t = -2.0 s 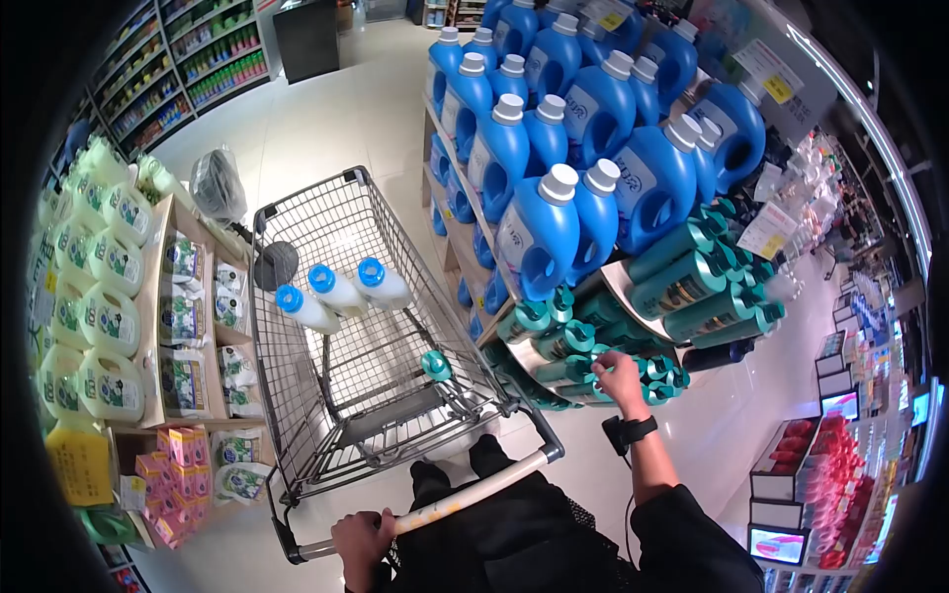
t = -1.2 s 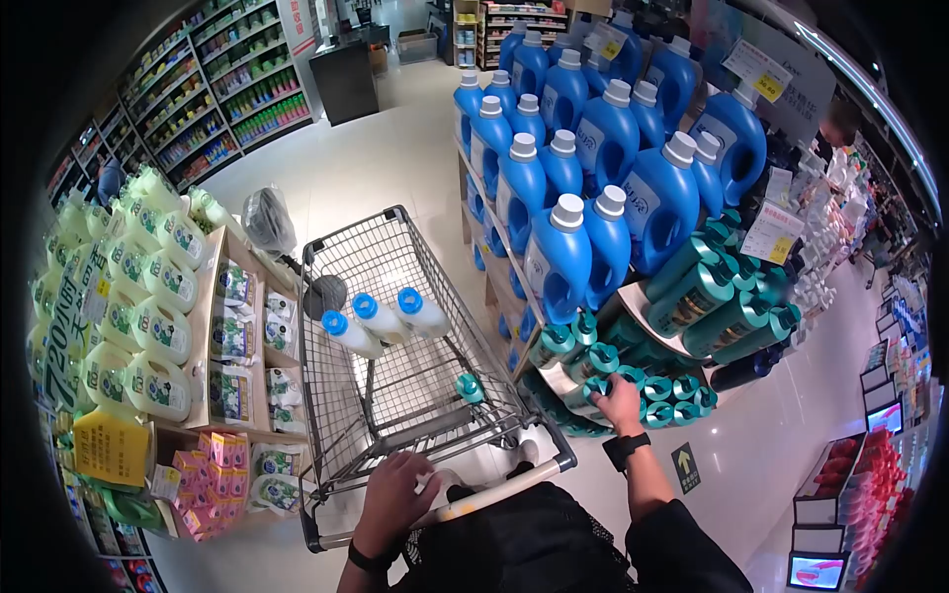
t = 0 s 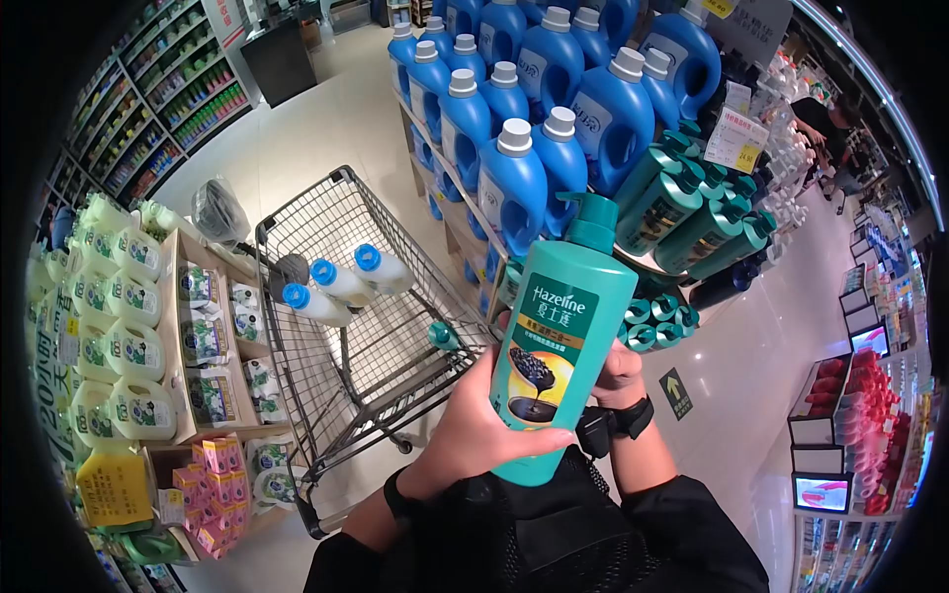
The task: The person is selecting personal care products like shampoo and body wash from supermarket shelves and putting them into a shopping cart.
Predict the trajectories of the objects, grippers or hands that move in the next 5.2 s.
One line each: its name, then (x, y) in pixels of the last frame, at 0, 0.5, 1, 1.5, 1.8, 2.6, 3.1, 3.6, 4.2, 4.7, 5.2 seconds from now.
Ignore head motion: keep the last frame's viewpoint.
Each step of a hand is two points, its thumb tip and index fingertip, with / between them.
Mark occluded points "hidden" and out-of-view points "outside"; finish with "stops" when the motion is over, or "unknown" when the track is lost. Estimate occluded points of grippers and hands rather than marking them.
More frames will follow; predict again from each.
metal shopping cart: (368, 334) (368, 334) (368, 334) (368, 334) (368, 334) (364, 408) (339, 413) (345, 368) (370, 350) (406, 363) (406, 363)
green Hazeline shampoo pump bottle: (560, 348) (509, 355) (501, 346) (446, 391) (410, 373) (452, 385) (444, 384) (416, 361) stops
green Hazeline shampoo pump bottle: hidden hidden hidden hidden hidden hidden hidden hidden (580, 357) (609, 365) (654, 358)
left hand: (566, 437)/(552, 364) (444, 405)/(562, 395) (519, 436)/(514, 363) (430, 420)/(391, 381) (390, 488)/(367, 475) (402, 524)/(407, 541) (399, 525)/(401, 545) (392, 508)/(387, 527) (382, 486)/(374, 500) (483, 454)/(472, 445) (625, 444)/(581, 330)
right hand: (617, 356)/(530, 292) (537, 292)/(516, 314) (564, 279)/(547, 269) (469, 377)/(492, 353) (417, 357)/(436, 340) (454, 376)/(465, 370) (444, 388)/(449, 370) (398, 339)/(415, 334) (597, 361)/(609, 341) (621, 369)/(635, 355) (696, 248)/(685, 257)

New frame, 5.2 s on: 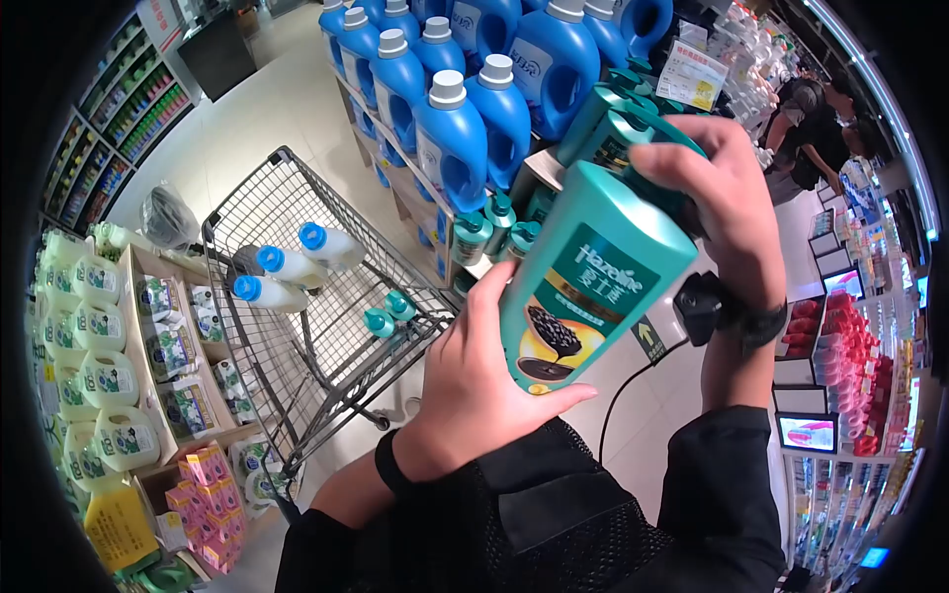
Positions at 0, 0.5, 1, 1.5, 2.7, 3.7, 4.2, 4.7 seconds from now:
metal shopping cart: (323, 311) (323, 311) (323, 311) (323, 311) (329, 377) (319, 319) stops
green Hazeline shampoo pump bottle: (590, 277) (391, 300) (343, 309) (396, 258) (399, 350) (359, 349) stops
left hand: (580, 393)/(513, 262) (323, 372)/(479, 303) (274, 365)/(431, 304) (402, 359)/(340, 251) (382, 481)/(380, 495) (369, 460)/(357, 468) (386, 433)/(378, 434) (375, 439)/(367, 443)
right hand: (635, 150)/(627, 168) (451, 136)/(452, 163) (393, 153)/(390, 165) (443, 176)/(465, 167) (394, 340)/(400, 317) (444, 244)/(446, 258) (516, 268)/(521, 264) (463, 254)/(482, 244)

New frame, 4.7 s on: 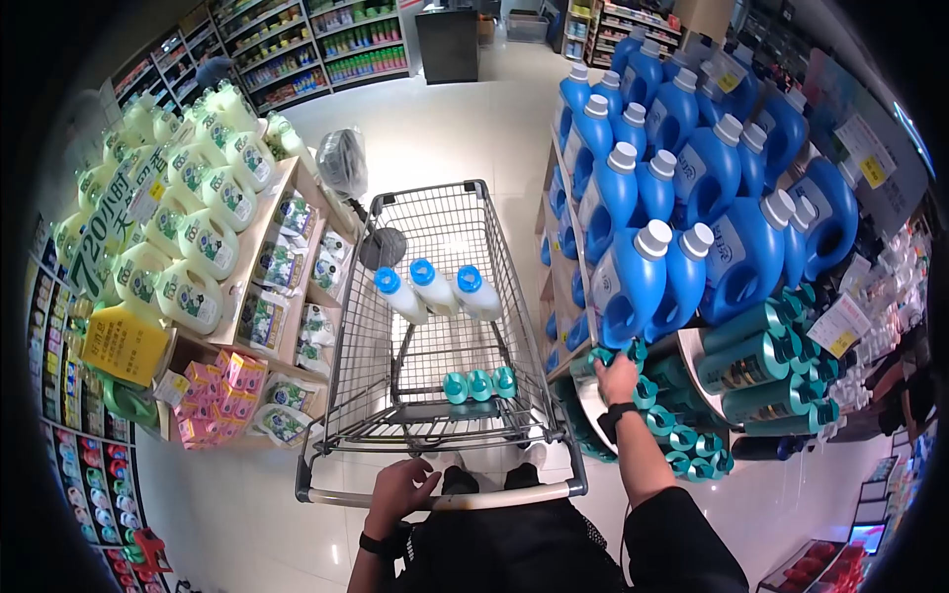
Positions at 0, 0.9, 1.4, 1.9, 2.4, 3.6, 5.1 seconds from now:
green Hazeline shampoo pump bottle: (596, 363) (511, 502) (369, 387) (483, 494) (660, 319) (529, 323) (425, 394)
left hand: (439, 476)/(428, 474) (507, 537)/(506, 451) (372, 437)/(392, 393) (484, 563)/(496, 483) (650, 330)/(648, 323) (501, 344)/(554, 341) (389, 497)/(381, 509)
right hand: (595, 363)/(614, 363) (541, 497)/(598, 482) (391, 311)/(401, 320) (532, 357)/(509, 363) (672, 252)/(658, 263) (538, 274)/(546, 282) (436, 381)/(457, 386)

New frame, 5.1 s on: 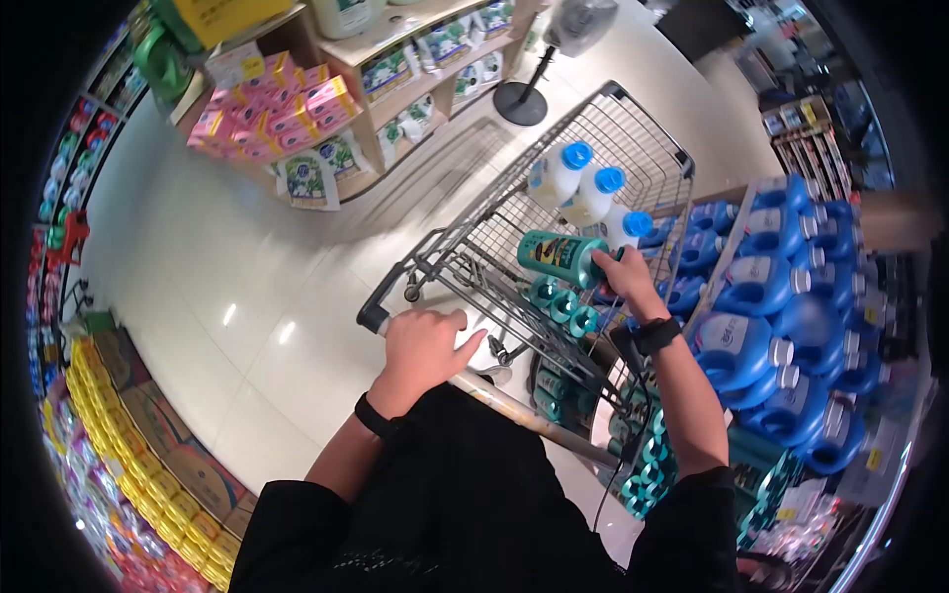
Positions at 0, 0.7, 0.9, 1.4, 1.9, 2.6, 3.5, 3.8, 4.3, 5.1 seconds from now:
metal shopping cart: (552, 252) (558, 250) (557, 248) (574, 252) (630, 244) stops
green Hazeline shampoo pump bottle: (564, 256) (527, 288) (534, 289) (538, 291) (530, 263) stops
green Hazeline shampoo pump bottle: hidden hidden hidden hidden hidden (697, 435) (776, 477) (720, 401) hidden (854, 309)
left hand: (479, 337)/(455, 344) (475, 366)/(452, 381) (476, 367)/(452, 383) (483, 363)/(463, 377) (492, 327)/(474, 326) (670, 448)/(667, 428) (732, 457)/(760, 425) (655, 434)/(690, 389) unknown
right hand: (592, 258)/(601, 279) (538, 277)/(546, 288) (541, 279)/(547, 289) (539, 269)/(557, 292) (735, 380)/(720, 379) (695, 448)/(707, 448) (786, 486)/(787, 490) (804, 372)/(782, 396) unknown

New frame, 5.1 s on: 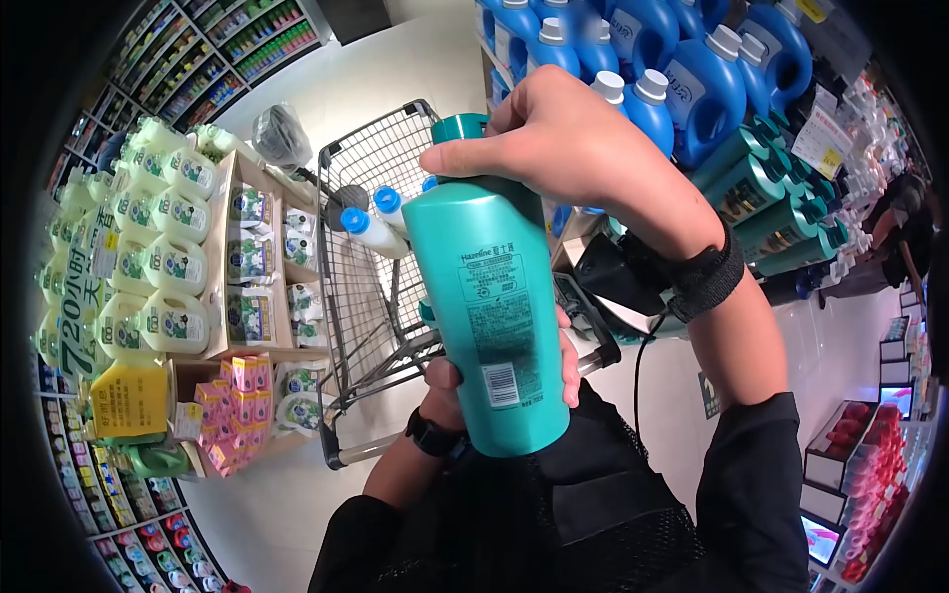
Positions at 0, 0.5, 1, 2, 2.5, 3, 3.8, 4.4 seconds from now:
metal shopping cart: (423, 274) (423, 274) (423, 274) (470, 339) (477, 311) (485, 287) stops
green Hazeline shampoo pump bottle: (489, 299) (576, 346) (449, 341) (483, 360) (464, 335) stops
green Hazeline shampoo pump bottle: hidden hidden hidden hidden hidden (698, 320) (691, 335) (712, 342)
left hand: (429, 379)/(566, 318) (575, 384)/(532, 346) (455, 442)/(447, 440) (481, 447)/(476, 462) (466, 433)/(458, 441) (536, 401)/(525, 391) (578, 400)/(573, 389) (625, 365)/(624, 339)
right hand: (430, 165)/(507, 171) (587, 340)/(600, 316) (448, 330)/(461, 318) (472, 357)/(486, 353) (547, 285)/(557, 291) (729, 297)/(722, 308) (705, 339)/(713, 327) (737, 339)/(748, 336)

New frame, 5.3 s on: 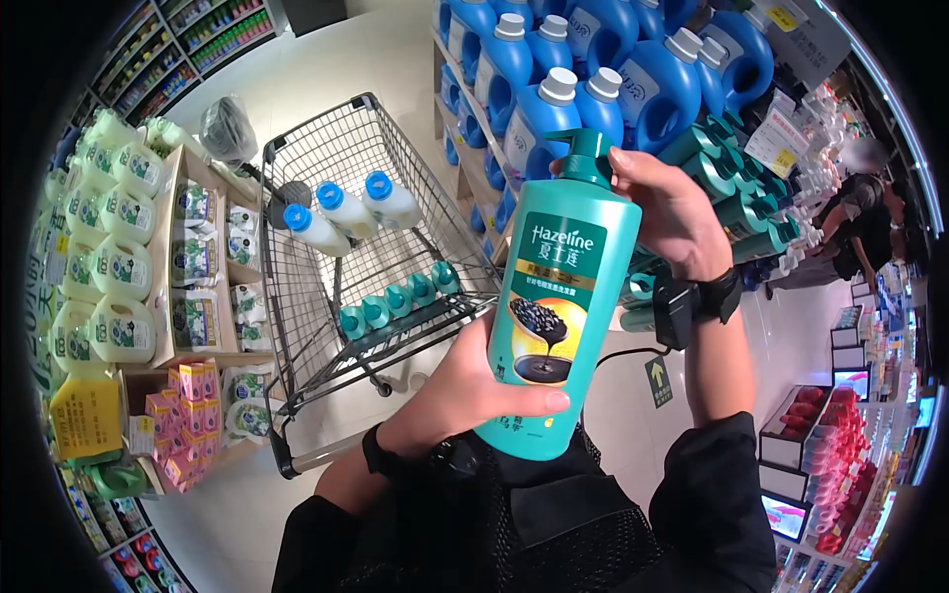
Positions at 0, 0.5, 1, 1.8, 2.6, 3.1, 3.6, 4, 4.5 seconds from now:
metal shopping cart: (374, 274) (374, 274) (374, 274) (374, 274) (401, 332) (396, 319) (408, 274) (405, 265) (390, 258)
green Hazeline shampoo pump bottle: (556, 308) (578, 164) (584, 296) (363, 362) (404, 358) (375, 351) stops
left hand: (572, 404)/(561, 314) (603, 223)/(631, 196) (594, 384)/(616, 299) (394, 473)/(379, 468) (400, 469)/(393, 489) (407, 469)/(392, 483) (433, 464)/(414, 457) (412, 455)/(400, 449) (361, 443)/(352, 433)
right hand: (616, 148)/(609, 184) (543, 28)/(593, 55) (580, 166)/(604, 193) (354, 335)/(370, 323) (396, 360)/(403, 360) (344, 330)/(365, 329) (540, 366)/(558, 369) (546, 353)/(554, 365) (504, 368)/(513, 379)

